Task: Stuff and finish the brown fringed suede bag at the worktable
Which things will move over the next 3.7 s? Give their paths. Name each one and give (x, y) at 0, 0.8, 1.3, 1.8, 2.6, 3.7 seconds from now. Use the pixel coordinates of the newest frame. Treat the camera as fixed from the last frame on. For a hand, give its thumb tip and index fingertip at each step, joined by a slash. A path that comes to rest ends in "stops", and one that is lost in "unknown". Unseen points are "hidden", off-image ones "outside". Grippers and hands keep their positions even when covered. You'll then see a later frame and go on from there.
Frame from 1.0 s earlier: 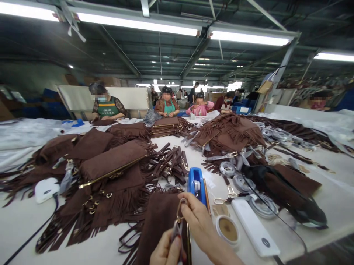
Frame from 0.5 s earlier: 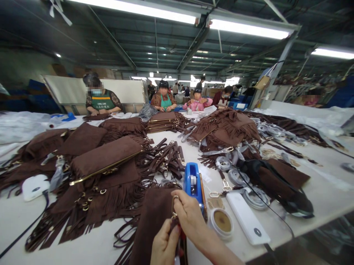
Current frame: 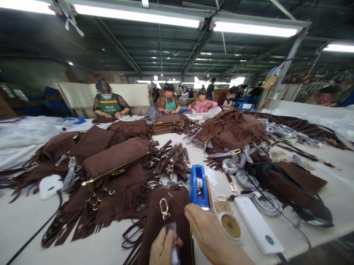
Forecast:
brown fringed suede bag with gold zipper: (161, 225) (161, 225) (163, 232) (153, 238) (126, 254) (100, 232)
plastic-wrapped coiled strap with gold clasp: (179, 231) (174, 236) (192, 256) outside (154, 220) (128, 226)
right hand: (187, 210)/(184, 217) (190, 228)/(187, 233) (196, 218)/(194, 230) (251, 256)/(240, 251) (153, 198)/(145, 204) (127, 207)/(127, 211)

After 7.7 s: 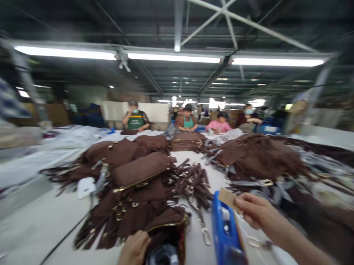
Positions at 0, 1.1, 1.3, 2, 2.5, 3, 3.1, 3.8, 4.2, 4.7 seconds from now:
brown fringed suede bag with gold zipper: (164, 239) hidden hidden outside outside outside (144, 264) (135, 250) (134, 249) (133, 252)
plastic-wrapped coiled strap with gold clasp: (165, 255) (165, 255) (165, 255) outside outside outside outside outside stops
left hand: (148, 238)/(151, 249) (23, 229)/(20, 250) unknown
right hand: (236, 200)/(241, 209) outside/(6, 242) (95, 229)/(91, 225) (159, 236)/(156, 240) (163, 240)/(161, 244) (158, 253)/(153, 256) (157, 247)/(153, 250) (150, 232)/(144, 229) (148, 228)/(143, 224) (143, 238)/(138, 237)

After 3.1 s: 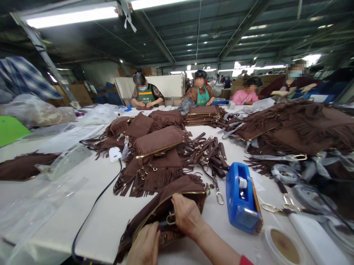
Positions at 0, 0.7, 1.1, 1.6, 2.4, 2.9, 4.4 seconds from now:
brown fringed suede bag with gold zipper: (164, 212) (157, 202) (156, 201) (155, 203) (156, 199) (156, 200) (154, 206)
plastic-wrapped coiled strap with gold clasp: (166, 223) (151, 212) stops
left hand: (157, 233)/(161, 222) (130, 210)/(143, 197) (141, 205)/(142, 202) (137, 207)/(140, 212) (134, 204)/(138, 204) (134, 206)/(138, 204) (141, 203)/(141, 206)
right hand: (174, 202)/(171, 204) (167, 191)/(162, 188) (166, 188)/(161, 185) (162, 195)/(158, 193) (153, 199)/(151, 200) (150, 201)/(149, 201) (146, 185)/(150, 188)

